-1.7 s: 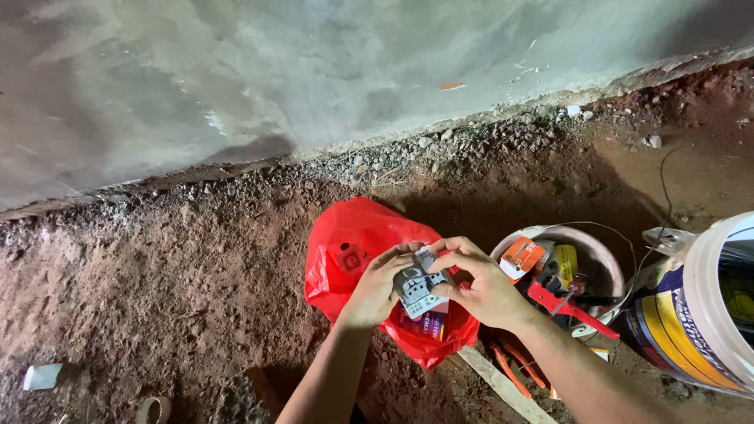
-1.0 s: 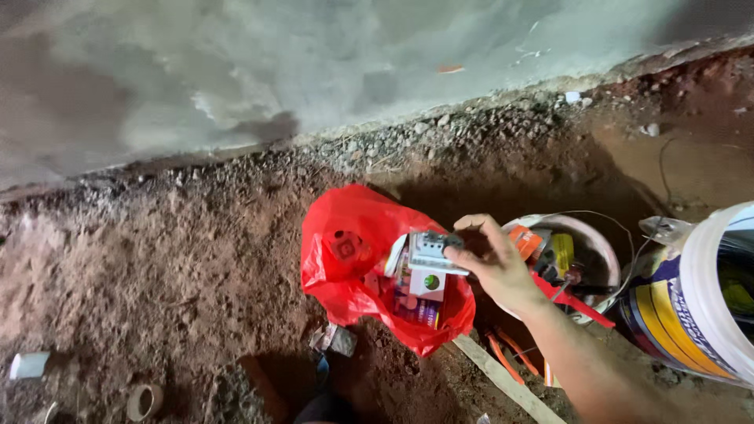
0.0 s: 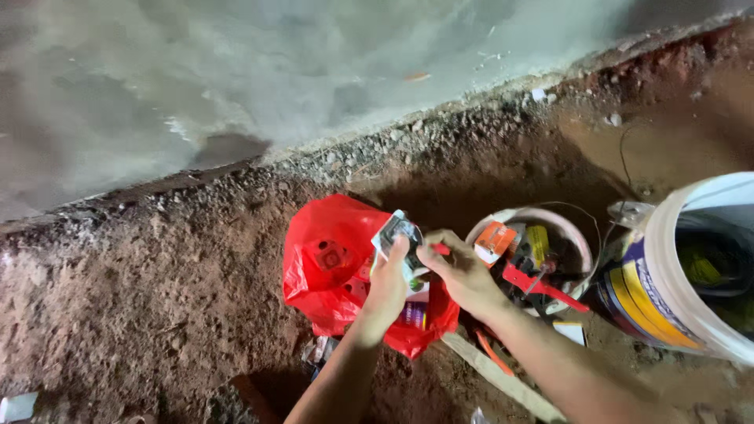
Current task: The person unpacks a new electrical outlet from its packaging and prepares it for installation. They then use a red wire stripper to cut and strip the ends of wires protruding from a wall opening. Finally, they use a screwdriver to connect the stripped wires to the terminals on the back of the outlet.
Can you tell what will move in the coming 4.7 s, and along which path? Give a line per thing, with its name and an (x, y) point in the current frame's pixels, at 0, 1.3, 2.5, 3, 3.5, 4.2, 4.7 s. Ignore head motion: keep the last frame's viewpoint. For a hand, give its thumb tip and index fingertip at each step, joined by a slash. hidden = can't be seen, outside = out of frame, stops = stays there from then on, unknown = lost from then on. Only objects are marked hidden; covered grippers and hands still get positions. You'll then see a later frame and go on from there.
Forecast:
white electrical outlet: (399, 241) (411, 249) (405, 244) outside outside outside hidden
red wire stripper: (533, 284) (520, 279) (459, 235) hidden hidden outside hidden
left hand: (403, 238)/(409, 233) (387, 225)/(433, 226) (413, 256)/(404, 225) outside outside outside unknown
right hand: (428, 253)/(426, 248) (543, 297)/(536, 254) (423, 293)/(429, 234) (414, 48)/outside outside outside outside

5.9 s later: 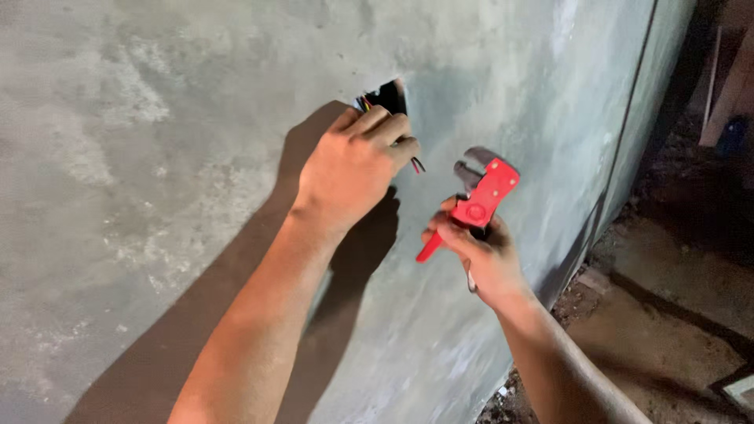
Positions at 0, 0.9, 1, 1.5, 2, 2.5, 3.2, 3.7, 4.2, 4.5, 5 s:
red wire stripper: (482, 198) (464, 199) (467, 196) (469, 200) (471, 203) (480, 198) (508, 147) (496, 220) (476, 211) (481, 207) (483, 205)
bunch of coloured electrical wires: (401, 148) (409, 158) (414, 157) (419, 159) (421, 162) (422, 161) (422, 160) (416, 154) (431, 152) (434, 148) (436, 148)
left hand: (394, 153)/(402, 153) (417, 158)/(413, 159) (417, 160)/(414, 160) (427, 162)/(418, 163) (426, 167)/(423, 169) (431, 164)/(425, 167) (426, 169)/(425, 170) (416, 173)/(422, 162) (428, 161)/(436, 157) (431, 159)/(440, 153) (434, 157)/(441, 151)
right hand: (448, 229)/(446, 208) (444, 209)/(430, 223) (445, 209)/(433, 224) (445, 215)/(434, 228) (446, 216)/(436, 229) (446, 211)/(443, 226) (449, 171)/(458, 163) (465, 236)/(458, 235) (453, 226)/(439, 233) (456, 215)/(442, 227) (451, 213)/(442, 226)

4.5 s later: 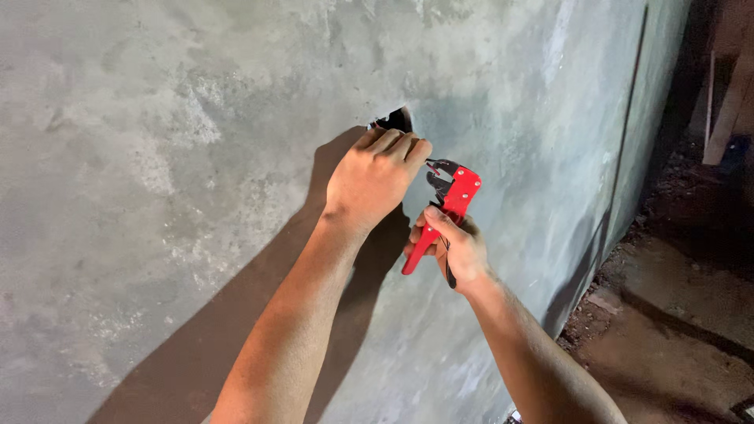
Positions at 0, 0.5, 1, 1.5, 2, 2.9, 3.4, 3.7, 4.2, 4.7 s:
red wire stripper: (454, 201) (455, 199) (464, 194) (493, 159) (456, 177) (445, 165) (423, 157) (473, 132) (462, 196) (458, 190)
bunch of coloured electrical wires: (415, 157) (416, 157) (418, 156) (417, 161) (394, 162) (407, 163) (403, 163) (416, 147) (414, 163) (414, 166)
left hand: (404, 159)/(410, 153) (406, 157)/(410, 151) (402, 154)/(408, 152) (403, 155)/(407, 153) (370, 151)/(374, 146) (416, 156)/(408, 149) (390, 168)/(380, 166) (398, 163)/(412, 141) (411, 156)/(408, 152) (415, 156)/(409, 151)
right hand: (432, 209)/(422, 222) (428, 207)/(421, 221) (433, 199)/(436, 217) (446, 171)/(449, 166) (429, 191)/(425, 189) (401, 190)/(428, 178) (403, 184)/(416, 170) (434, 162)/(440, 139) (442, 208)/(430, 210) (428, 195)/(426, 206)

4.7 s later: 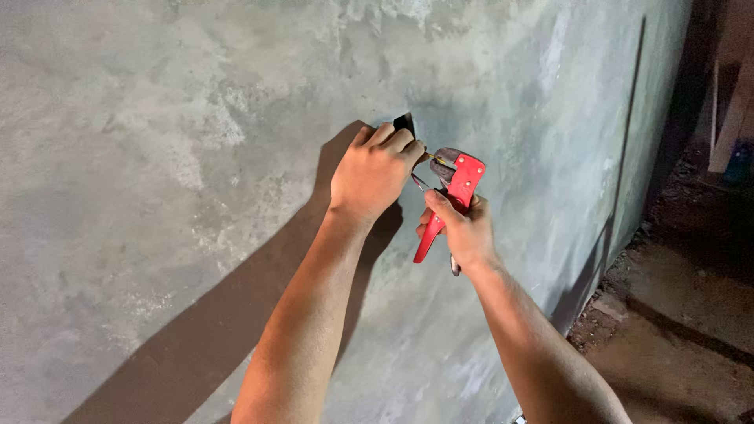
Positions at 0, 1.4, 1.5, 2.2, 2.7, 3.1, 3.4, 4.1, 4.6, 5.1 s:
white electrical outlet: hidden hidden hidden hidden (657, 374) (657, 374) (659, 396) (667, 421) (653, 414) (610, 364)
red wire stripper: (459, 188) (469, 171) (472, 168) (567, 197) (675, 422) outside outside outside outside outside
red and black screwdriver: hidden hidden hidden hidden hidden (659, 381) (659, 381) (659, 381) (659, 381) (687, 391)
left hand: (417, 156)/(411, 151) (406, 174)/(412, 170) (408, 179)/(415, 171) (462, 205)/(471, 177) outside/(577, 398) outside/(605, 397) outside/(603, 421) outside outside (555, 418)/(567, 419)
right hand: (431, 193)/(430, 205) (436, 188)/(444, 168) (436, 187)/(442, 172) (544, 218)/(547, 199) (649, 422)/(652, 422) outside outside outside outside outside

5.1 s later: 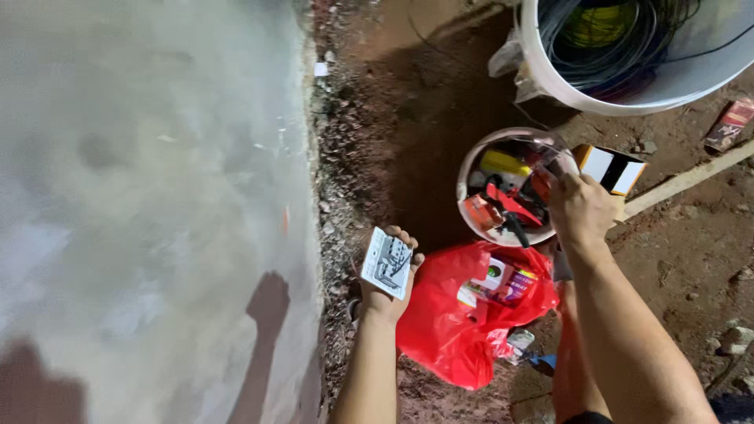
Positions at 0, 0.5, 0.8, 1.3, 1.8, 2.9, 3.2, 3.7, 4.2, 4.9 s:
left hand: (378, 243)/(393, 234) (339, 381)/(353, 386) outside unknown
right hand: (555, 182)/(565, 181) (499, 373)/(495, 348) outside outside unknown

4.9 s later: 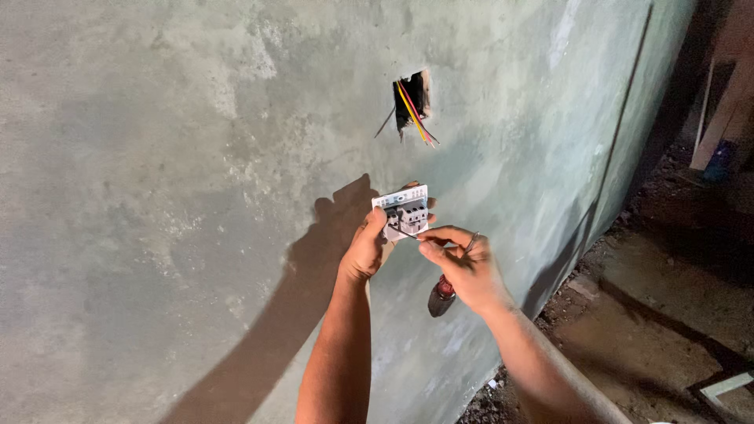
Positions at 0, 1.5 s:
white electrical outlet: (402, 213) (407, 184)
red and black screwdriver: (447, 285) (466, 171)
left hand: (376, 207)/(416, 187) (383, 171)/(408, 149)
right hand: (426, 250)/(422, 240) (418, 138)/(416, 140)

